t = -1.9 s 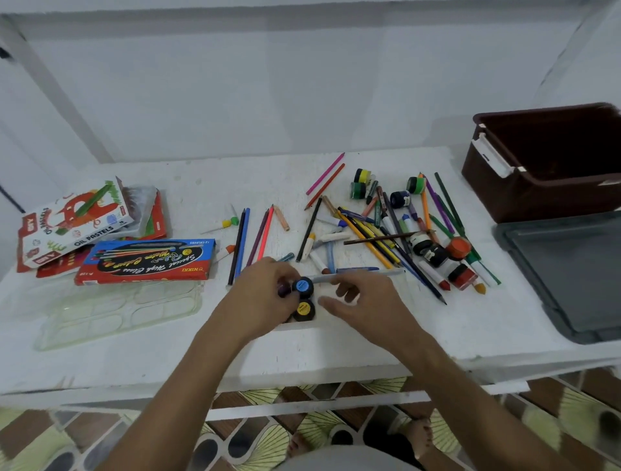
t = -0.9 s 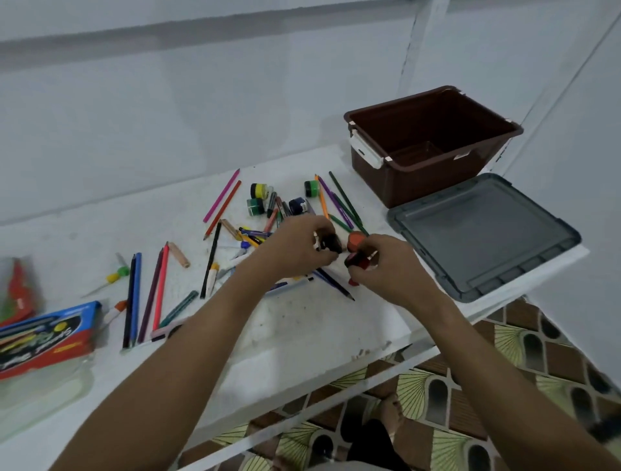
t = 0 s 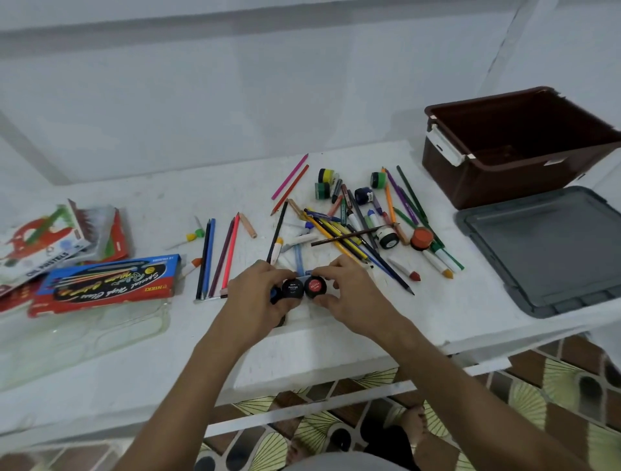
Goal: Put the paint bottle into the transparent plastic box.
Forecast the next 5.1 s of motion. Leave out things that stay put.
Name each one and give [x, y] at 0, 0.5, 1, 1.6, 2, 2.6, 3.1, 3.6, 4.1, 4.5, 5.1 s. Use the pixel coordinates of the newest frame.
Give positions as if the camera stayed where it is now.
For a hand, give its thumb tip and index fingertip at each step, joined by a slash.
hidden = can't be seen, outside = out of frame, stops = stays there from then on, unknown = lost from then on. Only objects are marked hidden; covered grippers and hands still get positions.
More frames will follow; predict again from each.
white paint bottle: [386, 237] [386, 237] [386, 237] [386, 235] [387, 229] [328, 263] [337, 280] stops
orange paint bottle: [421, 238] [421, 238] [421, 238] [423, 238] [422, 235] [359, 266] [361, 277] [362, 275] stops
left hand: [300, 298]/[298, 274] [301, 299]/[301, 288] [298, 293]/[297, 285] [394, 240]/[389, 223] [393, 227]/[402, 216] [345, 272]/[335, 248] [346, 281]/[343, 276] [340, 282]/[342, 274] [321, 267]/[337, 260] [354, 192]/[346, 181] [371, 201]/[359, 196]
right hand: [314, 293]/[308, 266] [320, 289]/[310, 264] [313, 290]/[308, 266] [413, 246]/[418, 226] [418, 241]/[419, 227] [356, 276]/[352, 253] [360, 288]/[352, 265] [356, 282]/[351, 265] [361, 275]/[357, 248] [389, 187]/[386, 173] [377, 184]/[371, 170]

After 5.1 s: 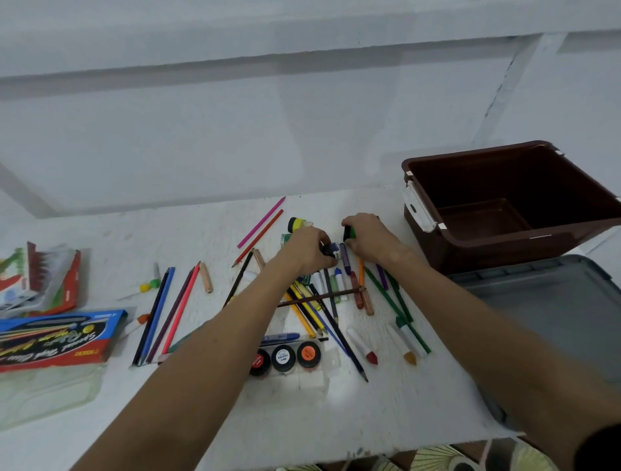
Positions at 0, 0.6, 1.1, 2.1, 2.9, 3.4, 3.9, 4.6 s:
dark blue paint bottle: [329, 249] [231, 333] [221, 386] [230, 395] stops
green paint bottle: [349, 233] [272, 331] [257, 385] [257, 389] stops
teal paint bottle: [286, 240] [286, 240] [286, 240] [286, 240] [286, 240] [287, 240] [262, 295] [280, 385]
lemon yellow paint bottle: [297, 225] [297, 225] [297, 225] [297, 225] [297, 225] [296, 222] [297, 276] [311, 380]
left hand: [337, 260]/[327, 252] [247, 341]/[242, 310] [239, 403]/[234, 369] [229, 395]/[235, 379] [262, 261]/[254, 249] [292, 251]/[287, 232] [274, 309]/[269, 281] [291, 399]/[289, 362]
right hand: [349, 239]/[345, 221] [263, 351]/[261, 317] [249, 404]/[245, 361] [241, 399]/[248, 383] [299, 253]/[294, 242] [292, 228]/[289, 214] [295, 291]/[295, 263] [306, 398]/[303, 350]

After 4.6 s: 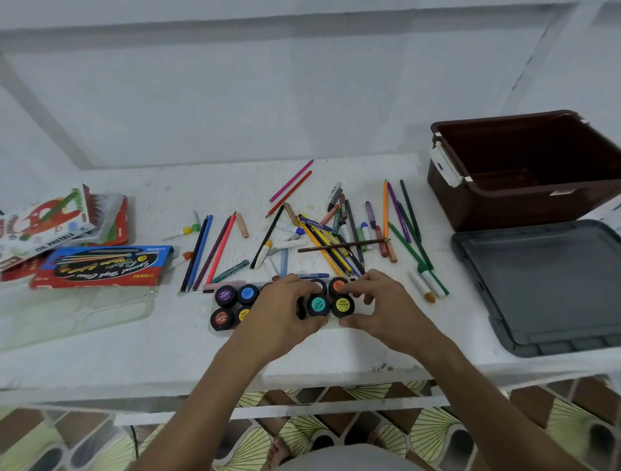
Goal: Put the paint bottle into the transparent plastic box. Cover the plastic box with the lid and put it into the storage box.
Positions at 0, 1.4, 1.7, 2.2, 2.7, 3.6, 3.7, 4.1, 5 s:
transparent plastic lid: [76, 316] [76, 316] [82, 312] [87, 317] [131, 296] [269, 240] [274, 245] [275, 288] [276, 303]
left hand: [327, 315]/[325, 288] [36, 327]/[16, 316] [13, 325]/outside [17, 330]/[17, 346] [69, 321]/[68, 328] [180, 251]/[185, 234] [183, 254]/[196, 250] [207, 303]/[197, 284] [216, 306]/[207, 298]
right hand: [339, 319]/[336, 281] [139, 311]/[153, 289] [128, 307]/[148, 299] [146, 297]/[159, 293] [193, 266]/[200, 282] [361, 223]/[347, 225] [362, 234]/[352, 232] [351, 304]/[356, 277] [343, 300]/[341, 290]

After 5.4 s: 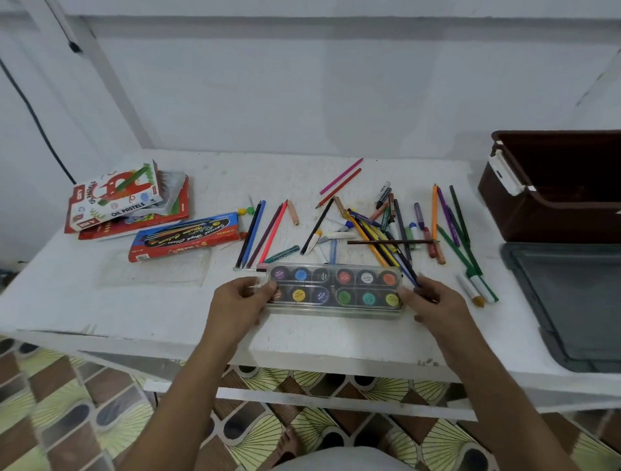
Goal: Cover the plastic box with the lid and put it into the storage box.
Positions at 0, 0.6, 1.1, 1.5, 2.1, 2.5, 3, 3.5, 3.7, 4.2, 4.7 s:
black paint bottle: [321, 276] [321, 276] [321, 276] [321, 276] [466, 156] [608, 115] [559, 161] [543, 175] [541, 175] [533, 175] [530, 174]
red paint bottle: [344, 277] [344, 277] [344, 277] [344, 277] [494, 156] outside [577, 161] [560, 177] [558, 177] [548, 175] [548, 175]
white paint bottle: [367, 278] [367, 278] [367, 278] [366, 279] [522, 157] outside [597, 161] [577, 179] [574, 179] [563, 176] [562, 176]
orange paint bottle: [388, 279] [388, 279] [388, 279] [387, 280] [553, 160] outside [616, 161] [599, 168] [593, 170] [578, 176] [578, 177]
dark blue paint bottle: [320, 296] [320, 296] [320, 296] [320, 296] [468, 176] [616, 132] [566, 173] [548, 186] [547, 187] [539, 186] [539, 186]
green paint bottle: [343, 297] [343, 297] [343, 297] [344, 298] [495, 177] outside [581, 174] [563, 189] [561, 190] [552, 187] [552, 188]
teal paint bottle: [368, 298] [368, 298] [368, 298] [367, 299] [526, 180] outside [603, 174] [581, 192] [578, 192] [569, 189] [568, 189]
lemon yellow paint bottle: [392, 300] [392, 300] [392, 300] hidden hidden hidden outside [597, 193] [597, 193] [586, 189] [586, 189]
transparent plastic paint box: [332, 294] [333, 293] [333, 293] [331, 292] [488, 170] outside [589, 169] [574, 184] [573, 185] [559, 182] [560, 182]
transparent plastic lid: [332, 286] [334, 286] [334, 285] [331, 284] [497, 159] outside [603, 160] [584, 176] [581, 176] [566, 175] [566, 175]
left hand: [273, 279]/[264, 281] [274, 278]/[272, 277] [274, 279]/[272, 278] [294, 292]/[292, 283] [446, 174]/[425, 172] [590, 145]/[561, 134] [545, 184]/[509, 158] [520, 184]/[509, 176] [518, 181]/[510, 176] [495, 181]/[486, 127] [508, 187]/[486, 125]
right hand: [401, 288]/[413, 275] [398, 288]/[405, 280] [400, 290]/[400, 281] [387, 296]/[389, 279] [556, 169]/[559, 162] outside [613, 182]/[619, 161] [599, 199]/[606, 179] [597, 198]/[600, 178] [592, 192]/[598, 176] [590, 192]/[597, 178]

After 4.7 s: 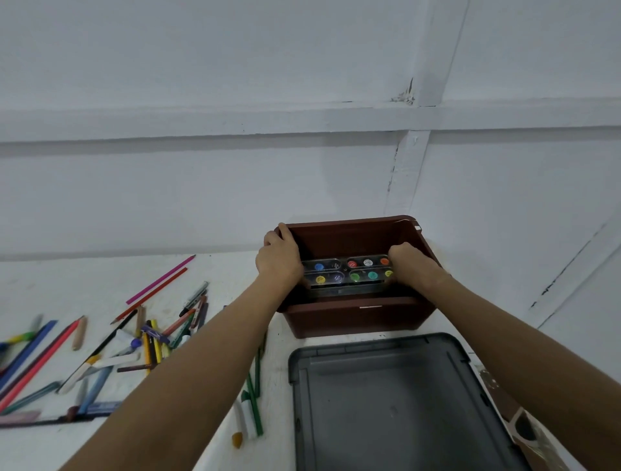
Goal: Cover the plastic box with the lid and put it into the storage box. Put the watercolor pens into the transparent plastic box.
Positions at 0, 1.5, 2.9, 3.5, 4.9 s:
transparent plastic paint box: [346, 276] hidden [276, 293] stops
transparent plastic lid: [345, 270] hidden [273, 289] stops
white pen with golden yellow tip: [58, 379] [58, 379] [58, 379] [58, 379] outside
white pen with brown tip: [71, 397] [71, 397] [71, 397] [71, 397] outside
left hand: [307, 282]/[277, 224] outside outside outside outside
right hand: [383, 281]/[389, 265] outside [96, 456]/[107, 444] [82, 429]/[106, 407] outside

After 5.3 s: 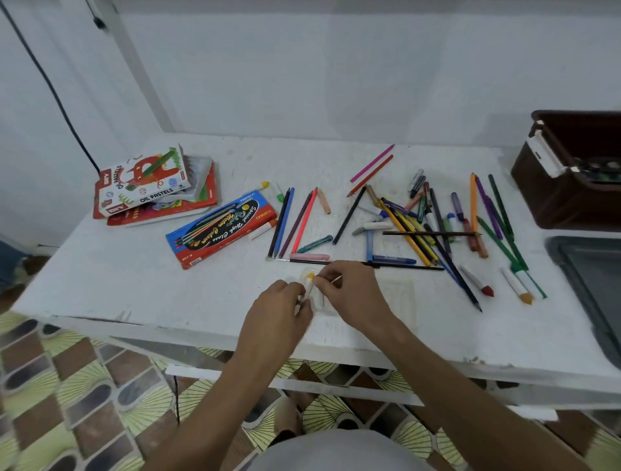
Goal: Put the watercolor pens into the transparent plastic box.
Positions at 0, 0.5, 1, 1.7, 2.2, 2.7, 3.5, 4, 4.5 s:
white pen with orange tip: [263, 228] [263, 228] [263, 228] [263, 228] [265, 226] [262, 225] [326, 277] [328, 288] [327, 295]
white pen with light green tip: [279, 193] [279, 193] [279, 193] [279, 193] [278, 193] [284, 191] [342, 278] [337, 289] [336, 297]
left hand: [310, 295]/[306, 292] [314, 286]/[315, 275] [314, 284]/[315, 268] [289, 256]/[292, 250] [260, 229]/[254, 228] [254, 225]/[253, 225] [333, 280]/[326, 273] [330, 279]/[330, 268] [331, 290]/[339, 276]
right hand: [314, 275]/[317, 276] [322, 288]/[321, 270] [321, 289]/[320, 269] [321, 265]/[321, 254] [277, 197]/[284, 194] [281, 195]/[286, 200] [339, 272]/[340, 261] [340, 281]/[339, 266] [334, 293]/[329, 269]

